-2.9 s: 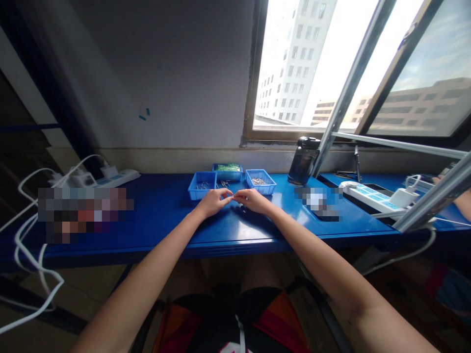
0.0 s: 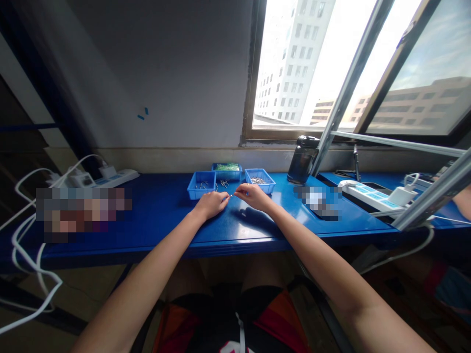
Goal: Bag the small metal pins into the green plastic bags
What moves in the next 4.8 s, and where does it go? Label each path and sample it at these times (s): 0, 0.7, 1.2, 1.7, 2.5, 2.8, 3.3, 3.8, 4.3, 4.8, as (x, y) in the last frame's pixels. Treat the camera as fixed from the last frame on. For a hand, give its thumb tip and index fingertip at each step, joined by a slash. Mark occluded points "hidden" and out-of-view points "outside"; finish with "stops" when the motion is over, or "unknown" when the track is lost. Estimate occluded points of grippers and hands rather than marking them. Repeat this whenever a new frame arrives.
left hand: (229, 199)/(229, 199) (229, 198)/(228, 199) (228, 197)/(231, 195) (228, 197)/(228, 197) (226, 198)/(224, 196) (226, 199)/(224, 198) (224, 200)/(221, 200) stops
right hand: (235, 195)/(236, 196) (237, 198)/(237, 199) (237, 199)/(238, 199) (238, 199)/(239, 198) (238, 195)/(235, 195) (242, 184)/(246, 168) (234, 199)/(231, 195) (222, 188)/(222, 188) (220, 184)/(222, 180) (218, 186)/(221, 182)

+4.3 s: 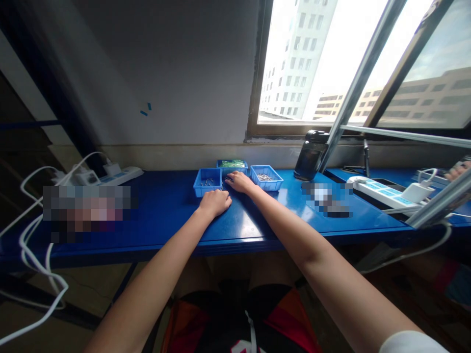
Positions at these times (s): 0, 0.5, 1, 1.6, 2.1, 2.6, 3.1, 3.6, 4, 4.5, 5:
left hand: (230, 198)/(225, 200) (230, 198)/(225, 200) (229, 198)/(225, 201) (230, 198)/(225, 201) (230, 198)/(225, 200) (230, 198)/(225, 200) (230, 198)/(226, 196) (229, 197)/(226, 195) (236, 200)/(234, 199) (237, 201)/(236, 198) (241, 199)/(243, 199)
right hand: (226, 180)/(228, 176) (224, 183)/(226, 179) (222, 183)/(222, 183) (222, 186)/(223, 183) (223, 188)/(223, 186) (234, 192)/(231, 188) (243, 187)/(235, 185) (244, 198)/(239, 196) (243, 199)/(240, 196) (244, 197)/(241, 199) (244, 198)/(242, 202)

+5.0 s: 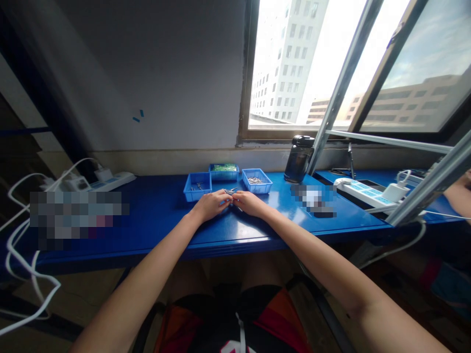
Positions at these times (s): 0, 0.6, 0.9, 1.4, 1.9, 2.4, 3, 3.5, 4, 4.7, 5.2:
left hand: (230, 202)/(232, 202) (227, 203)/(225, 202) (227, 202)/(225, 203) (227, 202)/(223, 203) (225, 202)/(223, 202) (228, 200)/(230, 200) (227, 202)/(230, 200) (226, 203)/(226, 201) (227, 201)/(225, 202) (223, 201)/(224, 202) (227, 200)/(228, 198)

